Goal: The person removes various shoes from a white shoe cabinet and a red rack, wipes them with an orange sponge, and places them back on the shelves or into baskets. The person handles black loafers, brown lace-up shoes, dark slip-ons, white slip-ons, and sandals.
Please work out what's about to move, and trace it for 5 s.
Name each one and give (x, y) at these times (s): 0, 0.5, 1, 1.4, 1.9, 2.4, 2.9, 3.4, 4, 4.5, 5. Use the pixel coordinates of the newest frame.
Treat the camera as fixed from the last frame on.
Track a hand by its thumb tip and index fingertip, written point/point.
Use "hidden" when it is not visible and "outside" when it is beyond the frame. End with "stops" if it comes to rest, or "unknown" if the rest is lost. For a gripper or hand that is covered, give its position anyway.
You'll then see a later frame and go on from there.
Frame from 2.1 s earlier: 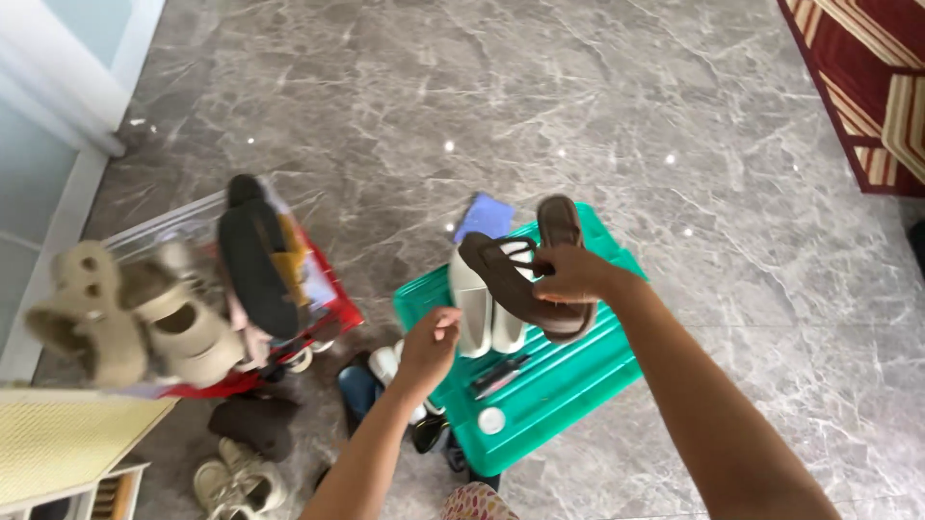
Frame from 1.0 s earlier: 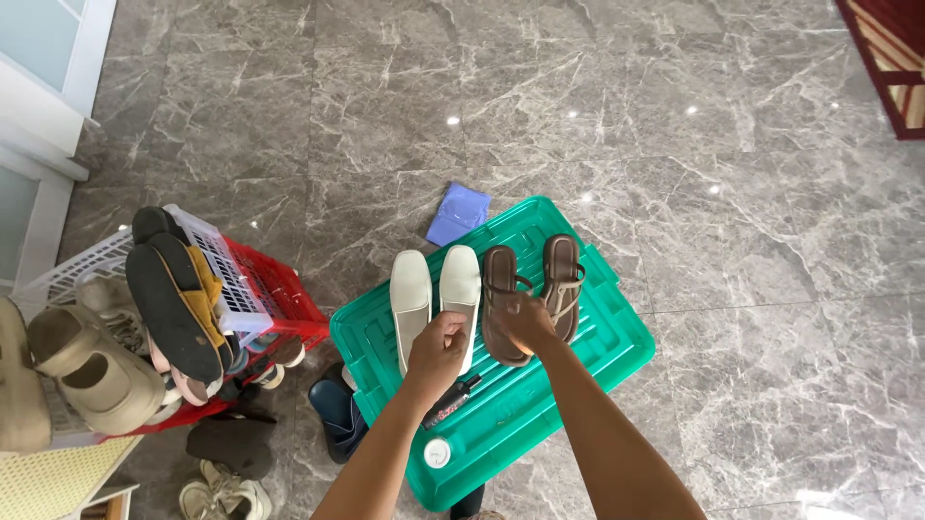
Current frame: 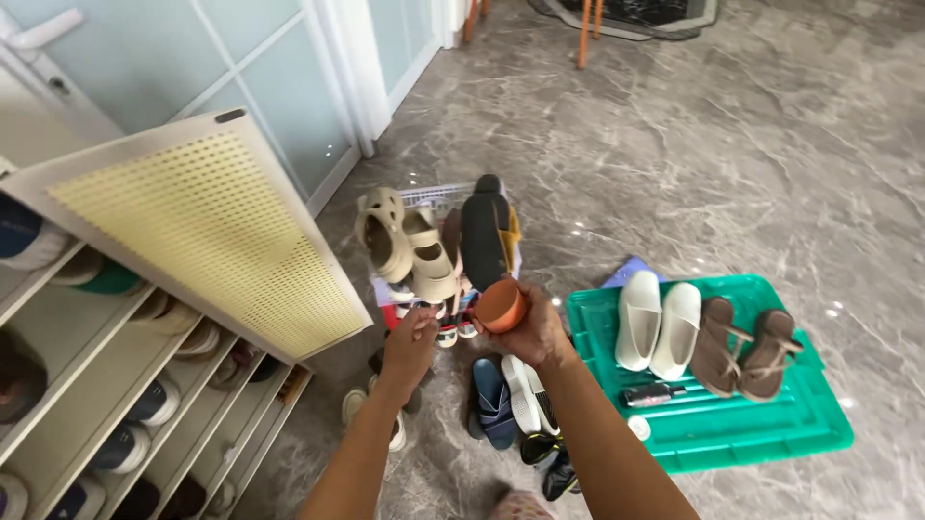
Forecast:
mustard yellow slide sandal: (484, 241) (484, 241) (477, 246) (482, 230) (452, 241) (425, 239) (412, 243) (415, 198) (401, 210) (405, 217) (413, 211)
mustard yellow slide sandal with peeling insole: (512, 234) (512, 234) (512, 234) (512, 234) (512, 234) (512, 234) (475, 241) (444, 164) (433, 196) (482, 134) (500, 119)
left hand: (434, 326)/(436, 316) (414, 306)/(417, 301) (458, 281)/(459, 279) (473, 254)/(463, 261) (446, 259)/(443, 257) (412, 252)/(414, 256) (398, 255)/(403, 257) (403, 208)/(407, 207) (407, 204)/(420, 202) (386, 193)/(397, 195) (384, 226)/(388, 183)
right hand: (519, 283)/(501, 278) (506, 268)/(507, 269) (489, 277)/(510, 274) (471, 274)/(477, 260) (494, 270)/(509, 267) (494, 268)/(507, 269) (483, 267)/(497, 267) (446, 198)/(457, 190) (442, 176)/(450, 140) (517, 113)/(524, 100) (533, 110)/(548, 95)

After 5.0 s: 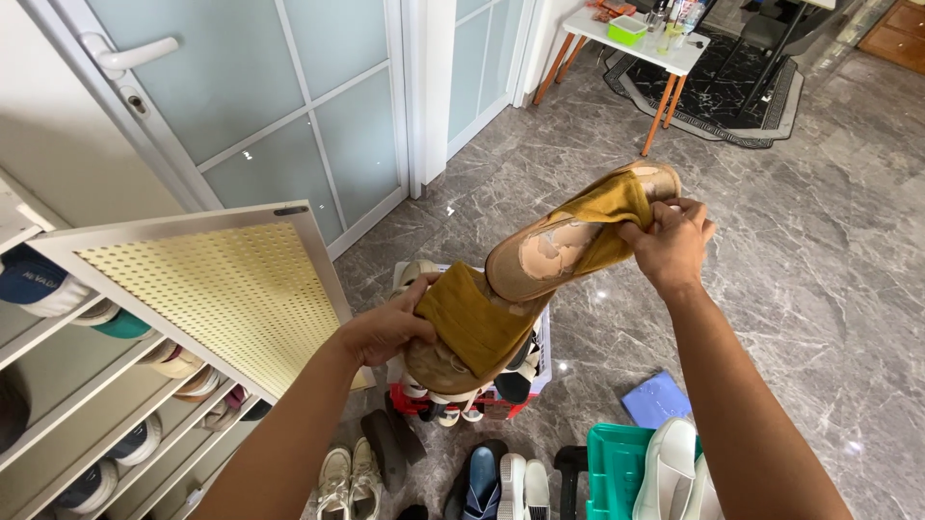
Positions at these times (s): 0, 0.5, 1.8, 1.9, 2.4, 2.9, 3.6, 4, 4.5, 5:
round orange sponge: hidden hidden (588, 320) (596, 308) (473, 364) (366, 470) (358, 472) (341, 437) (324, 402) (342, 406)
mustard yellow slide sandal: (471, 324) (470, 332) (448, 355) (438, 352) (309, 452) (210, 513) (274, 453) (291, 419) (294, 401) (297, 410)
mustard yellow slide sandal with peeling insole: (581, 234) (569, 260) (507, 324) (500, 323) (356, 410) (241, 496) (285, 459) (297, 430) (297, 405) (300, 416)
left hand: (437, 335)/(449, 279) (450, 324)/(450, 288) (428, 335)/(434, 306) (412, 336)/(421, 307) (283, 422)/(289, 394) outside (282, 459)/(286, 453) (294, 438)/(287, 431) (294, 449)/(293, 442) (313, 435)/(313, 428)
right hand: (619, 233)/(639, 221) (605, 252)/(617, 238) (539, 299)/(540, 296) (549, 284)/(555, 285) (431, 354)/(433, 359) (341, 457)/(341, 462) (344, 449)/(344, 451) (331, 417)/(330, 417) (315, 384)/(317, 386) (329, 389)/(331, 396)

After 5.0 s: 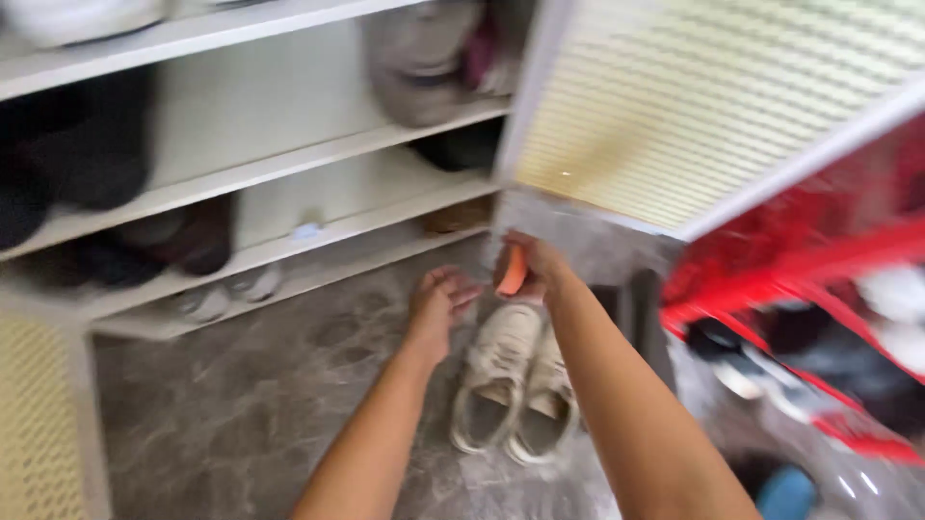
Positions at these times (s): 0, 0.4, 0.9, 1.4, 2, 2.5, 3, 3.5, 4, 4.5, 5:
round orange sponge: (510, 269) (688, 396) (658, 457) (633, 422) (703, 450) hidden hidden hidden (694, 486) (680, 445) (626, 449)
dark brown flip-flop: (607, 311) (607, 311) (649, 409) (631, 391) (644, 438) (668, 399) (647, 424) (636, 411) (648, 420) (576, 284) (564, 260)
dark brown flip-flop: (647, 325) (647, 325) (647, 370) (625, 354) (670, 413) (719, 500) (651, 493) (651, 475) (657, 482) (615, 322) (615, 285)
left hand: (456, 283)/(458, 271) (577, 350)/(581, 343) (591, 403)/(577, 381) (594, 405)/(587, 388) (615, 439)/(613, 412) (639, 386)/(660, 379) (603, 455)/(605, 434) (627, 491)/(631, 454) (633, 467)/(631, 467) (597, 311)/(596, 310) (531, 333)/(509, 288)
right hand: (509, 230)/(501, 243) (651, 352)/(647, 362) (650, 411)/(667, 395) (623, 373)/(631, 361) (678, 419)/(677, 407) outside/(736, 510) (686, 499)/(677, 475) (665, 504)/(664, 484) (681, 484)/(681, 467) (662, 448)/(665, 433) (612, 455)/(612, 440)

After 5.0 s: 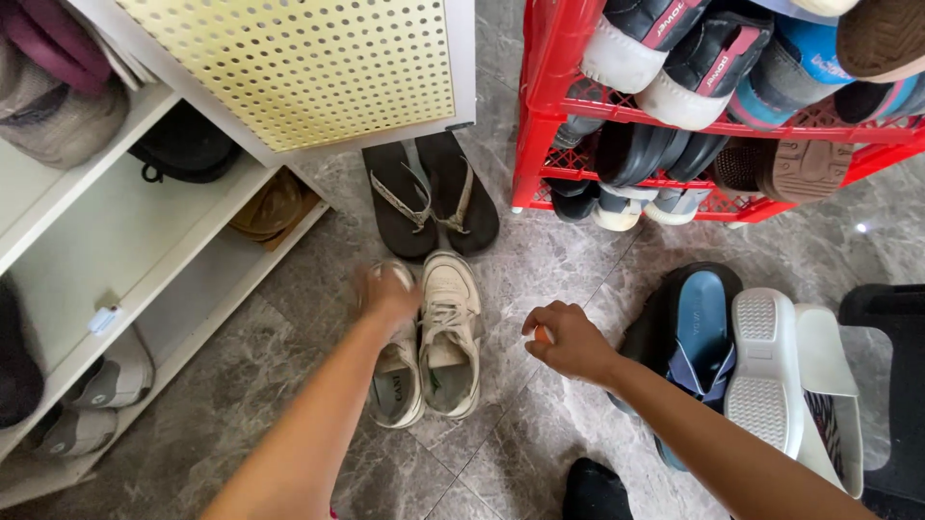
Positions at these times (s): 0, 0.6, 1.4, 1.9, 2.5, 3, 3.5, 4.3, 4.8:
round orange sponge: (542, 337) hidden hidden (797, 441) (714, 377) (631, 312) (447, 339) (163, 483) hidden
off-white lace-up sneaker: (393, 347) (471, 342) (537, 359) stops
off-white lace-up sneaker: (449, 334) (535, 351) (570, 404) stops
navy blue slide sandal: (698, 361) (698, 361) (806, 391) (863, 377) (822, 373) (602, 294) (160, 412) outside outside
navy blue slide sandal: (649, 347) (649, 347) (649, 347) (674, 343) (674, 340) (476, 300) (315, 391) (176, 436) (176, 436)
left hand: (424, 283)/(387, 255) (507, 341)/(453, 298) (646, 363)/(639, 340) (664, 347)/(641, 343) (678, 335)/(663, 339) (500, 300)/(486, 290) (331, 325)/(344, 328) (112, 448)/(187, 405) (86, 463)/(186, 407)
right hand: (531, 349)/(528, 335) (548, 364)/(539, 345) (718, 386)/(727, 368) (772, 384)/(774, 374) (754, 372)/(758, 359) (602, 320)/(602, 304) (382, 322)/(384, 317) (157, 500)/(139, 446) (241, 322)/(271, 299)

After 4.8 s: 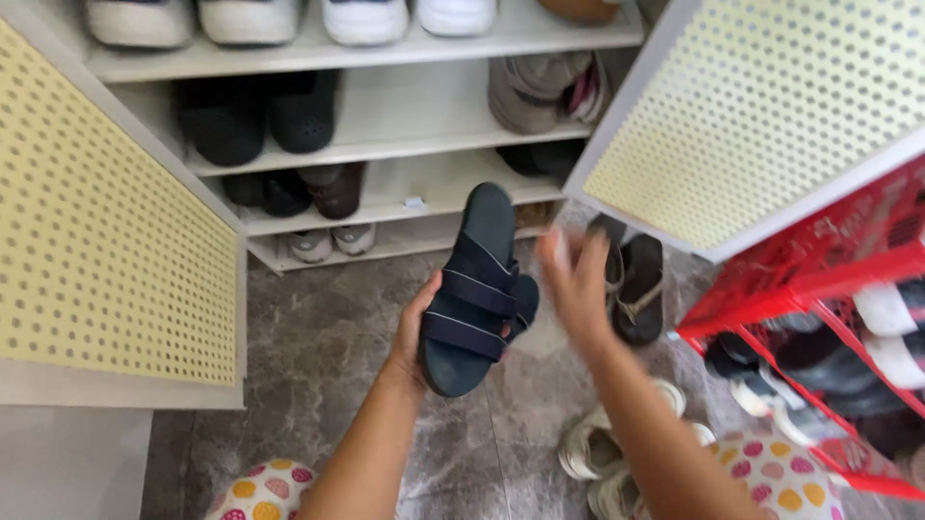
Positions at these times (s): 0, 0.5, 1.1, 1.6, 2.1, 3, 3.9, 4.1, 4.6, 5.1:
round orange sponge: hidden hidden hidden (583, 294) (480, 280) (481, 234) hidden hidden hidden hidden
navy blue slide sandal: (471, 290) (526, 289) (492, 321) (445, 242) (446, 196) (428, 158) (425, 172) stops
navy blue slide sandal: (522, 303) (522, 303) (522, 303) (522, 303) (522, 303) (522, 303) (480, 325) (477, 322) (467, 271) (452, 284)
left hand: (437, 273)/(492, 284) (448, 285)/(505, 302) (459, 293)/(506, 326) (349, 284)/(416, 306) (402, 290)/(424, 290) (422, 284)/(441, 285) (432, 303)/(441, 301) (436, 305)/(446, 302) (479, 334)/(452, 309) (485, 308)/(486, 299)
right hand: (536, 258)/(552, 257) (518, 235)/(531, 206) (590, 231)/(587, 222) (573, 248)/(564, 266) (497, 240)/(488, 262) (479, 200)/(465, 218) (517, 338)/(534, 316) (520, 330)/(528, 312) (529, 224)/(533, 215) (494, 235)/(505, 217)

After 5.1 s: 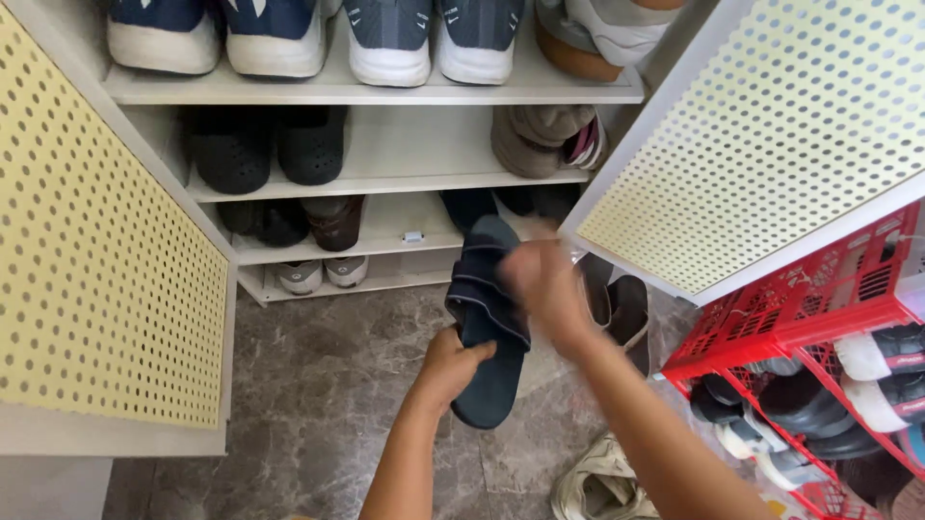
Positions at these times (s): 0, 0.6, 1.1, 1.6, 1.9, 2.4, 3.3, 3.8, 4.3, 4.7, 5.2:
round orange sponge: hidden hidden hidden hidden (521, 387) (522, 383) (523, 375) (552, 374) (578, 382) (601, 377) (591, 384)
navy blue slide sandal: (468, 207) (468, 207) (468, 207) (468, 207) (468, 207) (468, 207) (468, 207) (468, 207) (485, 191) (468, 200) (358, 272)
navy blue slide sandal: (488, 321) (504, 340) (461, 302) (431, 294) (453, 289) (468, 275) (491, 262) (521, 271) (544, 274) (549, 274) (494, 291)
left hand: (492, 340)/(491, 330) (498, 355)/(493, 343) (463, 330)/(467, 322) (452, 314)/(449, 314) (468, 306)/(469, 301) (491, 297)/(492, 310) (481, 277)/(490, 275) (476, 277)/(482, 300) (468, 217)/(456, 234) (433, 229)/(433, 245) (297, 256)/(301, 247)
right hand: (509, 268)/(517, 251) (498, 240)/(498, 221) (477, 303)/(474, 268) (521, 327)/(519, 324) (500, 346)/(494, 352) (491, 358)/(505, 330) (526, 328)/(513, 332) (553, 331)/(548, 329) (569, 345)/(570, 339) (582, 353)/(585, 338) (576, 364)/(562, 341)

